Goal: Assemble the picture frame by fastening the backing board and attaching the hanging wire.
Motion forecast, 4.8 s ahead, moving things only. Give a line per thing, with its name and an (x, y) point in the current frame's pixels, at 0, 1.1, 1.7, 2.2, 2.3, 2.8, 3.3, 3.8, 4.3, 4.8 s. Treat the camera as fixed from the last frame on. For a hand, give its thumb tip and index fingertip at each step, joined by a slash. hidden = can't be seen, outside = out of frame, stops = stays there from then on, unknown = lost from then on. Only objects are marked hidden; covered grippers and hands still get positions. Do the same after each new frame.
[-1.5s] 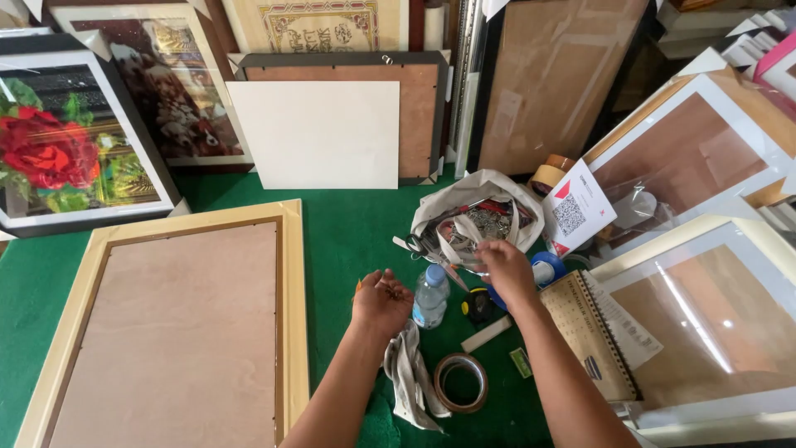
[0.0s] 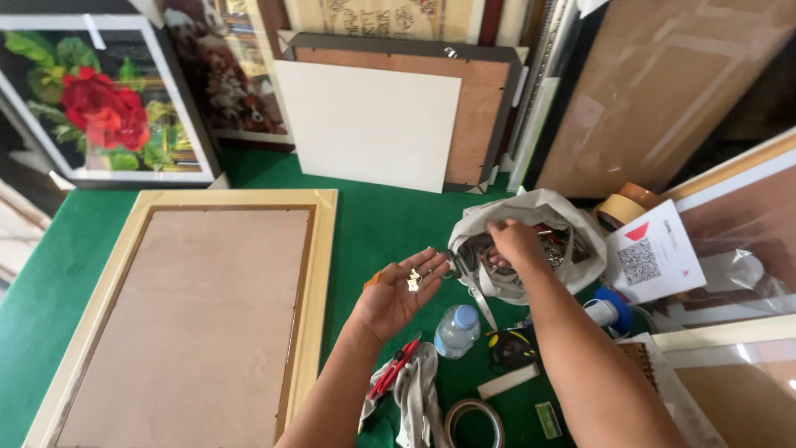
red and black screwdriver: hidden (233, 365) (268, 362) (288, 343) (289, 347) (287, 343) (282, 369) (312, 362) (280, 354) (251, 380)
small metal frame hanger: (413, 280) (212, 377) hidden hidden hidden (209, 393) (228, 401) (276, 357) hidden hidden
left hand: (409, 272)/(434, 252) (237, 326)/(281, 337) (253, 354)/(271, 347) (221, 370)/(242, 356) (221, 371)/(241, 358) (226, 347)/(273, 344) (255, 349)/(298, 358) (301, 357)/(315, 353) (262, 333)/(278, 326) (259, 320)/(272, 313)
right hand: (481, 228)/(493, 237) (203, 387)/(236, 387) (243, 381)/(255, 373) (284, 361)/(288, 356) (282, 365)/(286, 360) (266, 355)/(277, 348) (267, 385)/(280, 369) (299, 389)/(301, 361) (276, 382)/(287, 355) (253, 409)/(265, 381)

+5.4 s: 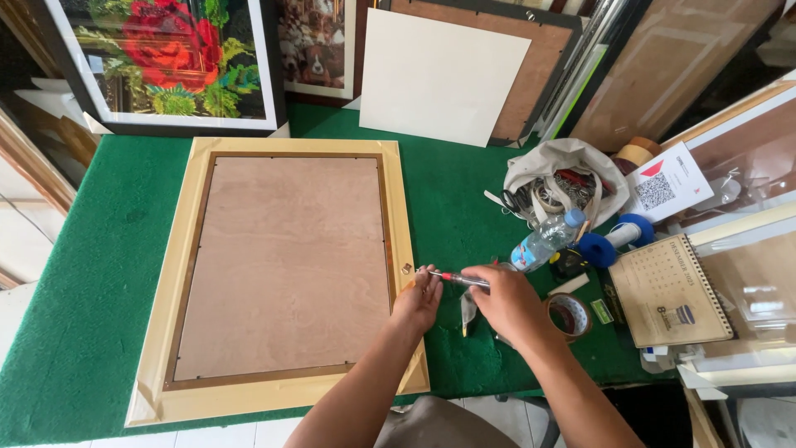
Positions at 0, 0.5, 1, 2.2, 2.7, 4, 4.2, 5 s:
red and black screwdriver: (453, 277) (445, 270) (439, 264) (432, 256) (451, 272) (445, 271) (442, 270) (446, 246)
left hand: (424, 271)/(426, 268) (420, 268)/(418, 262) (418, 267)/(420, 262) (426, 271)/(426, 265) (437, 285)/(431, 277) (432, 282)/(425, 275) (431, 280)/(425, 274) (419, 274)/(421, 282)
right hand: (475, 289)/(462, 276) (466, 278)/(451, 268) (458, 268)/(443, 263) (451, 250)/(437, 251) (472, 277)/(459, 268) (467, 280)/(454, 272) (462, 273)/(447, 267) (466, 248)/(452, 240)

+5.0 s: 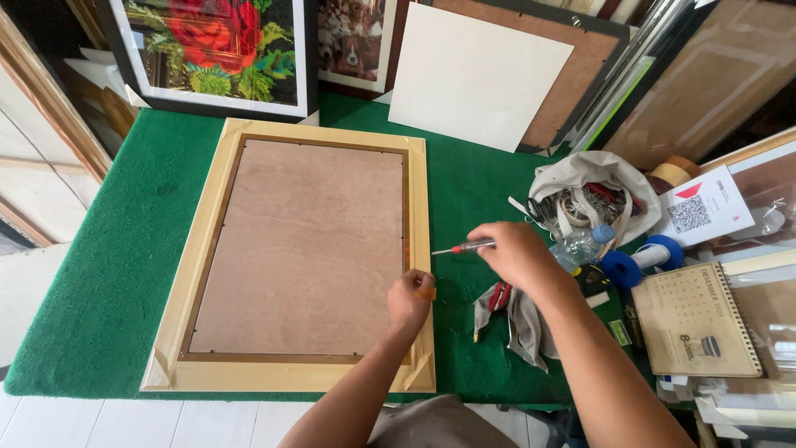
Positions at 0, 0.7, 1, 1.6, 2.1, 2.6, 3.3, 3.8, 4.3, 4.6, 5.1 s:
red and black screwdriver: (463, 248) (445, 252) (453, 251) (475, 255) (469, 254) (465, 255) (467, 258) (467, 261) (464, 260) (457, 260) (450, 266)
small metal frame hanger: hidden hidden (412, 269) (440, 274) stops
left hand: (431, 273)/(433, 281) (425, 276)/(415, 275) (423, 269)/(418, 268) (438, 271)/(431, 268) (440, 272)/(435, 269) (441, 274)/(439, 268) (443, 276)/(440, 273) stops
right hand: (482, 252)/(469, 243) (446, 278)/(443, 271) (444, 270)/(448, 271) (451, 276)/(450, 267) (448, 279)/(446, 272) (447, 276)/(446, 271) (445, 269)/(445, 269) (443, 274)/(446, 277) (443, 278)/(444, 272) (447, 268)/(453, 276) (443, 279)/(446, 278)

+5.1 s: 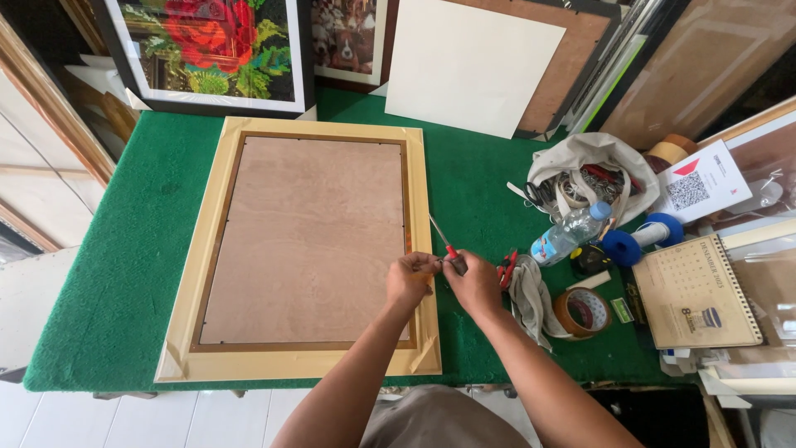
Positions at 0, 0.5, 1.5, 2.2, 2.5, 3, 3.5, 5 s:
red and black screwdriver: (450, 251) (453, 242) (452, 245) (448, 249) (461, 255) (465, 262) (461, 263) (451, 251)
small metal frame hanger: (439, 260) (436, 260) (434, 259) (432, 259) (421, 259) (426, 261) stops
left hand: (440, 263)/(436, 263) (438, 262)/(437, 260) (431, 263)/(430, 262) (433, 263)/(431, 259) (416, 257)/(419, 259) (422, 263)/(427, 261) stops
right hand: (443, 264)/(447, 263) (444, 254)/(448, 263) (437, 264)/(443, 261) (439, 260)/(447, 266) (474, 275)/(479, 253) (479, 273)/(470, 258) (473, 275)/(464, 261) (451, 223)/(473, 238)

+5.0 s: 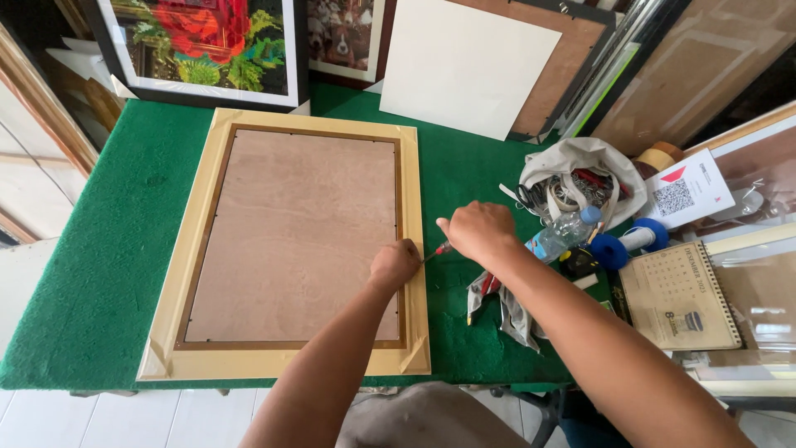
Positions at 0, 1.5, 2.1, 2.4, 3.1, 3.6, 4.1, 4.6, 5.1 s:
right hand: (442, 222)/(463, 238) (446, 255)/(436, 252) (448, 245)/(439, 249) (440, 236)/(455, 236) (441, 239)/(456, 243) (430, 253)/(440, 217) (452, 245)/(444, 246) (442, 246)/(436, 245) (453, 248)/(435, 239)

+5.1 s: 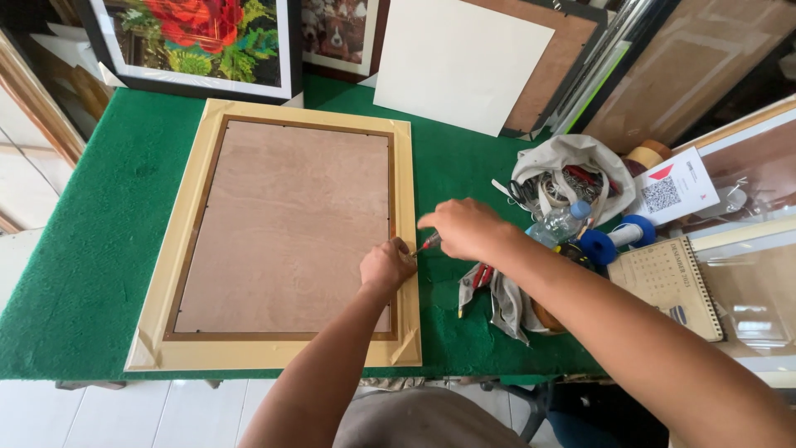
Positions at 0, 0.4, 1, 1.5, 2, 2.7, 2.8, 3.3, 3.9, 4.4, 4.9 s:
right hand: (445, 239)/(428, 231) (420, 237)/(447, 237) (437, 242)/(432, 220) (435, 250)/(426, 220) (440, 244)/(422, 215) (423, 238)/(429, 237) (429, 227)/(444, 240) (422, 230)/(443, 247) (428, 238)/(420, 212) (429, 228)/(441, 216) (433, 229)/(441, 219)

